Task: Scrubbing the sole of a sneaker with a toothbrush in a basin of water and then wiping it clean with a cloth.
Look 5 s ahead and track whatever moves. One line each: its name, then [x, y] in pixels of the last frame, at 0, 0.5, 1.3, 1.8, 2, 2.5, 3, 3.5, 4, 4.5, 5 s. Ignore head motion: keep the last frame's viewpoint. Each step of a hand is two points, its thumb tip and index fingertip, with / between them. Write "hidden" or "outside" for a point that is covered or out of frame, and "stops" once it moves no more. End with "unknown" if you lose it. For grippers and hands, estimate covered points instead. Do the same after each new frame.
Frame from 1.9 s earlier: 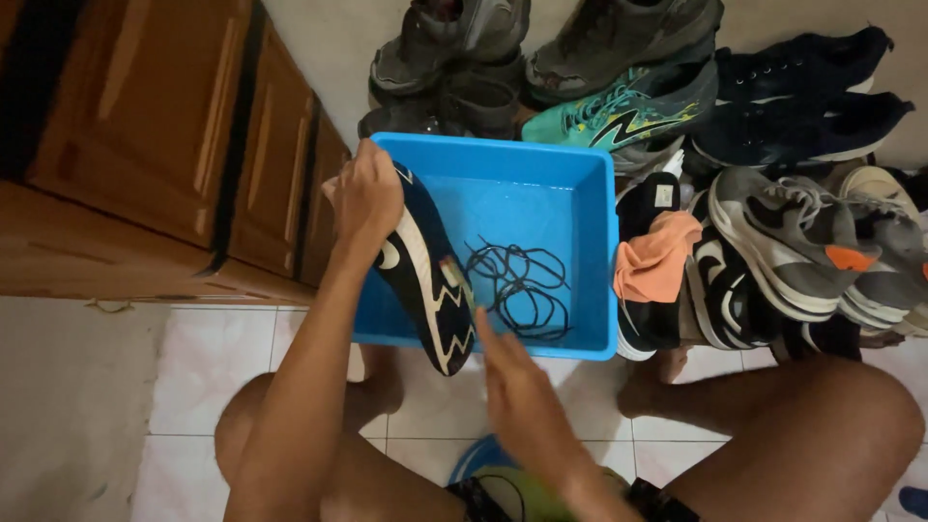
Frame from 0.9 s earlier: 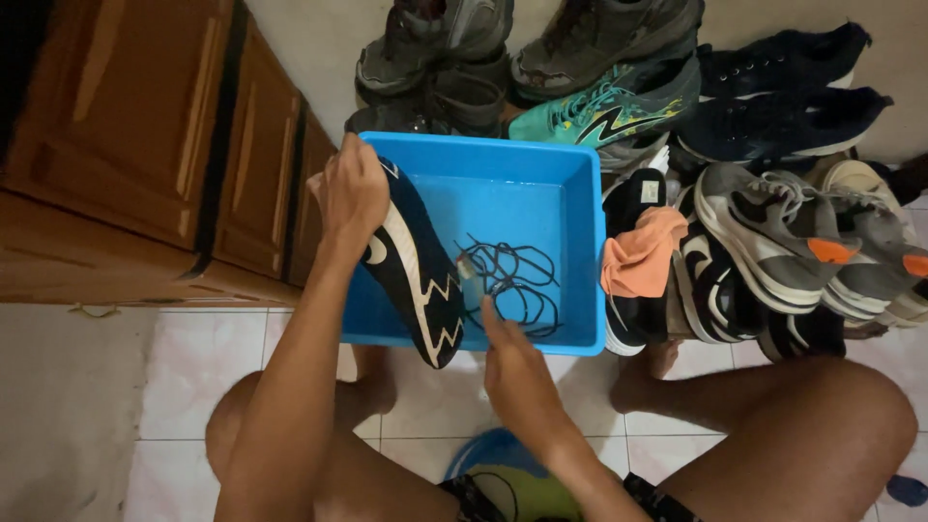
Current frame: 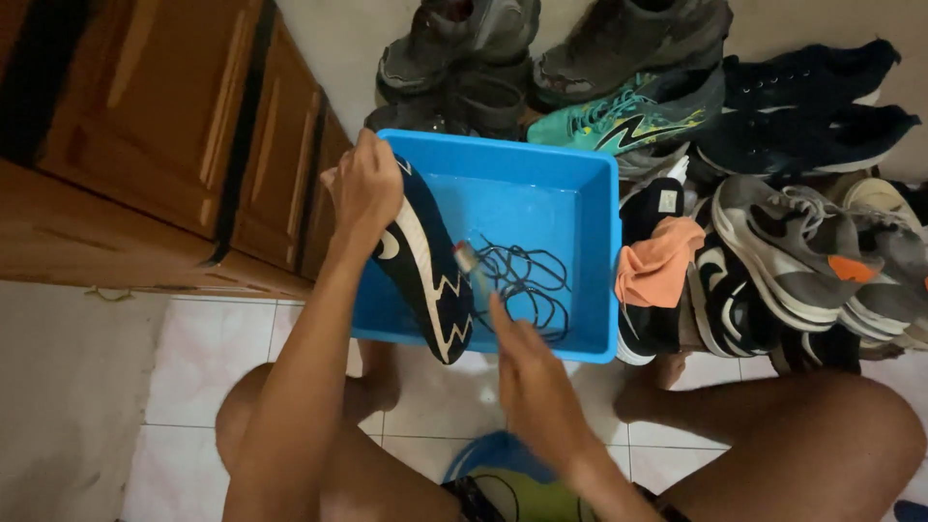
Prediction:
toothbrush: [480, 280] [467, 275] [488, 276] [514, 234] [515, 243] [487, 287] [489, 317] [542, 242] [474, 336] [474, 327] [462, 297]
right hand: [508, 353]/[493, 290] [492, 353]/[478, 287] [503, 342]/[496, 289] [527, 278]/[517, 245] [540, 297]/[524, 251] [497, 345]/[495, 294] [506, 388]/[501, 327] [550, 284]/[546, 249] [502, 416]/[485, 355] [491, 405]/[479, 343] [472, 372]/[467, 311]

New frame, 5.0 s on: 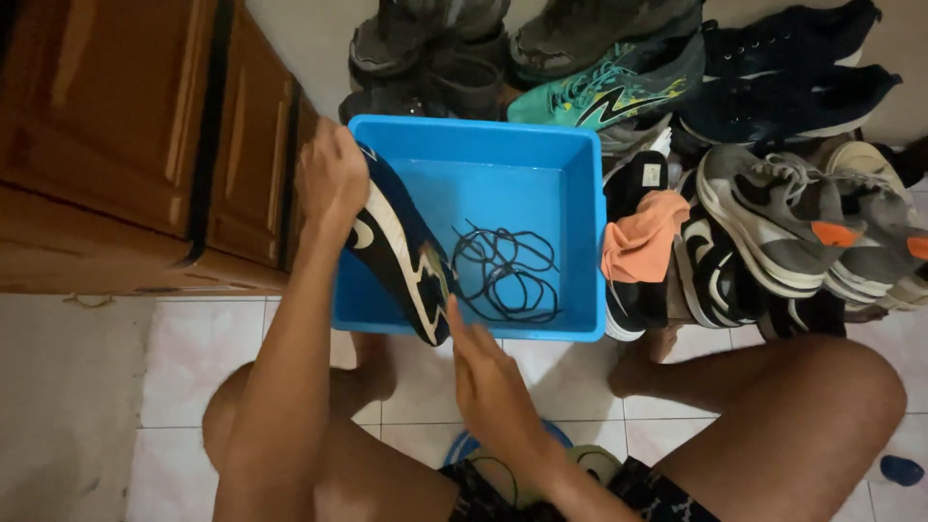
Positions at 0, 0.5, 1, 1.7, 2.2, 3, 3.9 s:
toothbrush: [444, 283] [440, 287] [448, 321] [457, 294] [463, 301] [464, 293] [479, 261]
left hand: [339, 129]/[348, 136] [334, 128]/[351, 148] [333, 130]/[349, 141] [337, 124]/[329, 119] [335, 126]/[340, 125] [328, 132]/[341, 138] [321, 126]/[326, 127]
right hand: [457, 358]/[450, 297] [459, 363]/[447, 302] [480, 408]/[459, 339] [467, 364]/[460, 307] [471, 371]/[459, 314] [467, 348]/[454, 307] [510, 328]/[490, 273]

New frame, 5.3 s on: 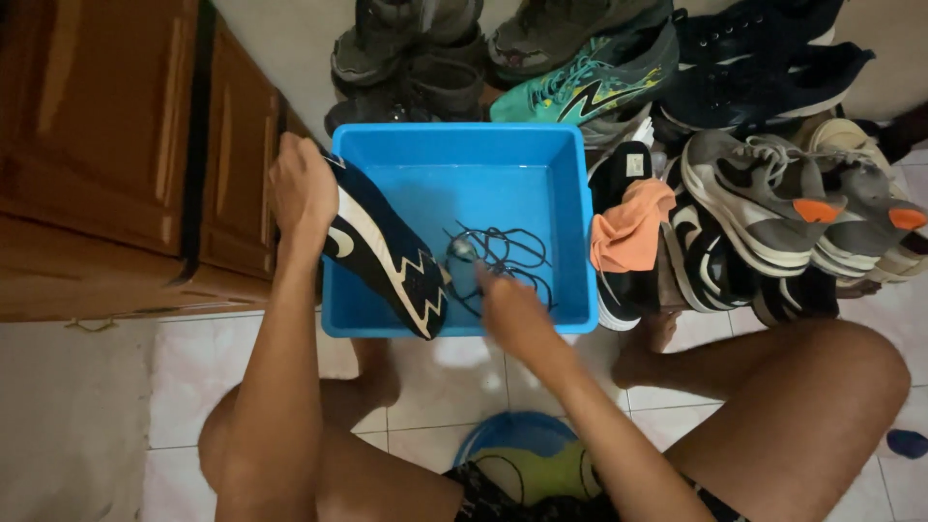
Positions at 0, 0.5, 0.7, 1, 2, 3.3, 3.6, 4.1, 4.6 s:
black sneaker with white swoosh: [381, 248] [378, 241] [376, 243] [377, 245] [485, 271] [438, 292] [440, 297] [437, 302] [433, 301]
toothbrush: [473, 260] [463, 324] [454, 285] [457, 296] [518, 160] [491, 216] [450, 227] [458, 209] [480, 224]
left hand: [301, 146]/[292, 137] [294, 142]/[297, 139] [288, 142]/[302, 148] [285, 145]/[315, 153] [520, 365]/[515, 313] [410, 172]/[424, 185] [406, 170]/[428, 185] [416, 180]/[433, 194] [408, 181]/[426, 184]
right hand: [494, 303]/[472, 279] [486, 387]/[469, 329] [468, 343]/[461, 293] [473, 363]/[463, 308] [501, 182]/[491, 185] [513, 254]/[501, 229] [485, 288]/[461, 235] [497, 256]/[469, 214] [514, 272]/[492, 233]

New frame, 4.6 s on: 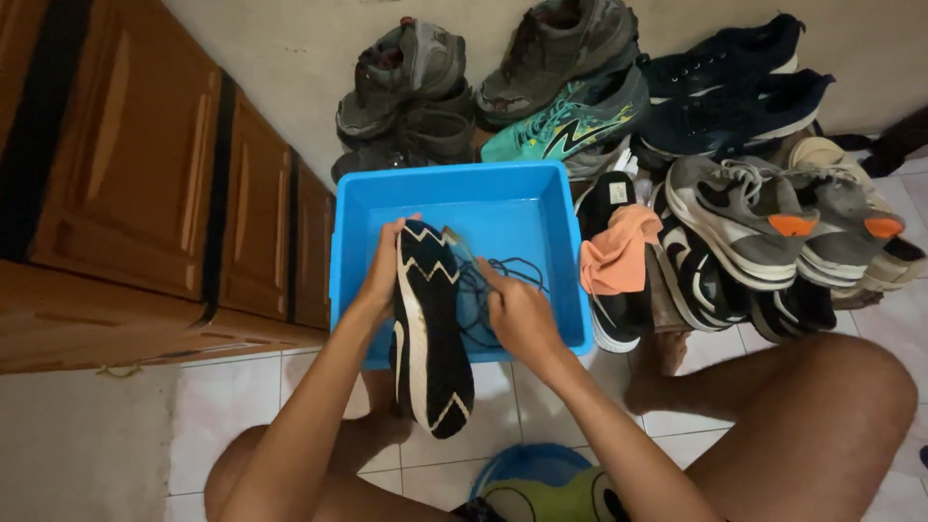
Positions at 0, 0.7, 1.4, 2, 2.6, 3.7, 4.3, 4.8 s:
black sneaker with white swoosh: [431, 329] [430, 323] [445, 324] [480, 304] [488, 303] [495, 312] stops
toothbrush: [467, 252] [456, 263] [508, 261] [526, 315] [526, 315] hidden hidden hidden
orange cloth: [619, 252] [619, 252] [619, 252] [619, 252] [614, 255] [548, 211] [636, 185] [658, 182]
left hand: [400, 218]/[418, 219] [395, 210]/[414, 218] [441, 203]/[413, 210] [443, 213]/[431, 220] [445, 215]/[442, 214] [487, 214]/[487, 200] stops
right hand: [502, 295]/[480, 261] [485, 318]/[464, 276] [515, 314]/[508, 284] [533, 367]/[523, 329] [629, 262]/[636, 252] [578, 171]/[573, 173] [650, 166]/[649, 180] [684, 159]/[680, 140]

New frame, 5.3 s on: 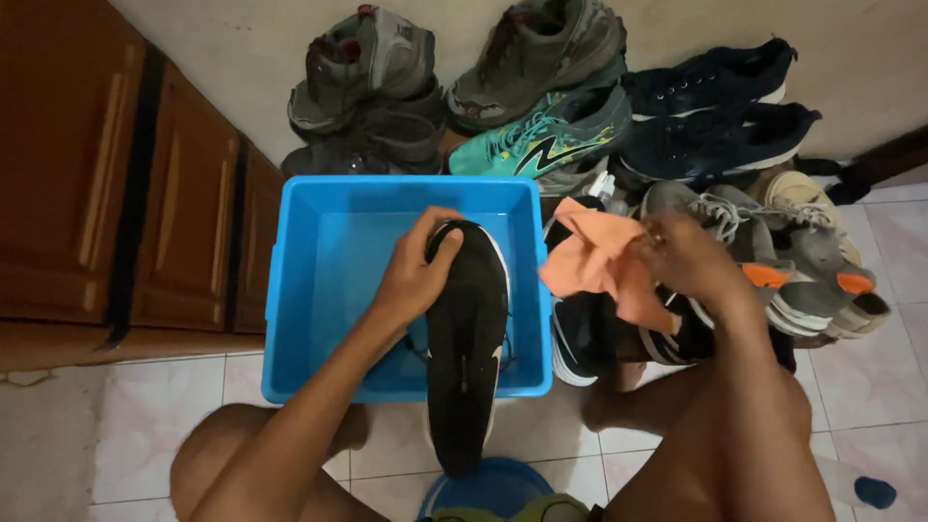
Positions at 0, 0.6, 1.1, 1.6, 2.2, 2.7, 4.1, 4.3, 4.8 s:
black sneaker with white swoosh: [465, 344] [463, 346] [462, 347] [465, 345] [467, 349] [471, 344] [457, 328] [457, 326] [449, 317]
orange cloth: [602, 261] [619, 268] [618, 257] [640, 258] [581, 255] [588, 248] [583, 257] [583, 257] [580, 267]
left hand: [456, 229]/[468, 223] [456, 233]/[466, 224] [450, 227]/[465, 222] [466, 233]/[475, 222] [469, 230]/[484, 224] [467, 227]/[484, 222] [439, 210]/[451, 202] [436, 209]/[446, 201] [422, 205]/[427, 195]
right hand: [638, 250]/[645, 236] [617, 322]/[619, 313] [615, 329]/[623, 287] [678, 234]/[663, 218] [507, 237]/[502, 212] [498, 233]/[493, 226] [506, 261]/[495, 256] [511, 260]/[490, 251] [509, 286]/[486, 275]

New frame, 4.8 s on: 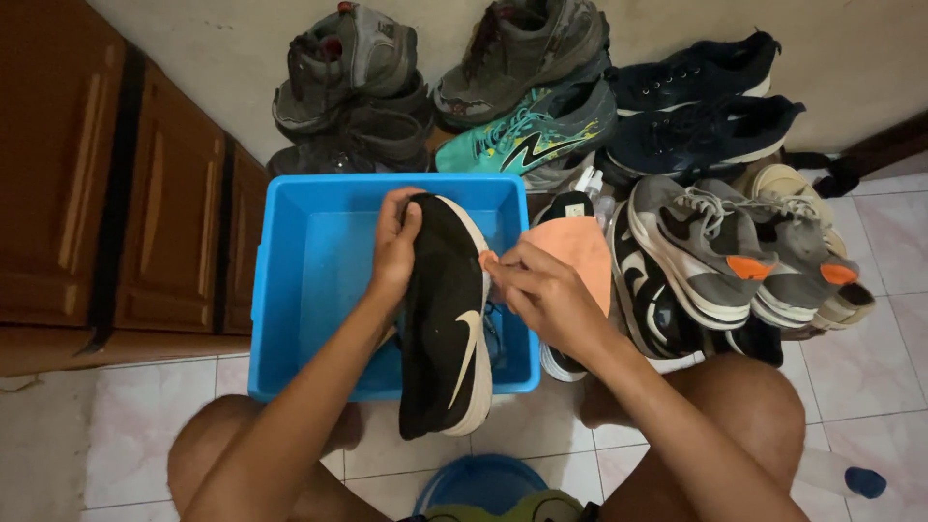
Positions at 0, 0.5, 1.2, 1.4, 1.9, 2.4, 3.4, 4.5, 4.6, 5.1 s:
black sneaker with white swoosh: [445, 315] [455, 328] [447, 310] [445, 308] [442, 305] [446, 303] [445, 306] [407, 251] [409, 242] [460, 201]
orange cloth: [571, 261] [549, 265] [575, 267] [573, 270] [566, 278] [564, 280] [560, 288] [567, 301] [544, 307] [541, 265]
left hand: [416, 203]/[421, 194] [444, 209]/[452, 197] [412, 203]/[415, 194] [406, 202]/[407, 192] [394, 203]/[396, 194] [394, 200]/[398, 190] [394, 207]/[396, 193] [314, 193]/[312, 185] [311, 199]/[307, 193] [354, 202]/[354, 198]
right hand: [502, 282]/[479, 272] [527, 237]/[507, 215] [503, 272]/[480, 265] [499, 285]/[477, 282] [494, 321]/[475, 313] [507, 315]/[485, 309] [519, 332]/[492, 333] [510, 332]/[489, 331] [530, 290]/[508, 283] [554, 250]/[584, 198]

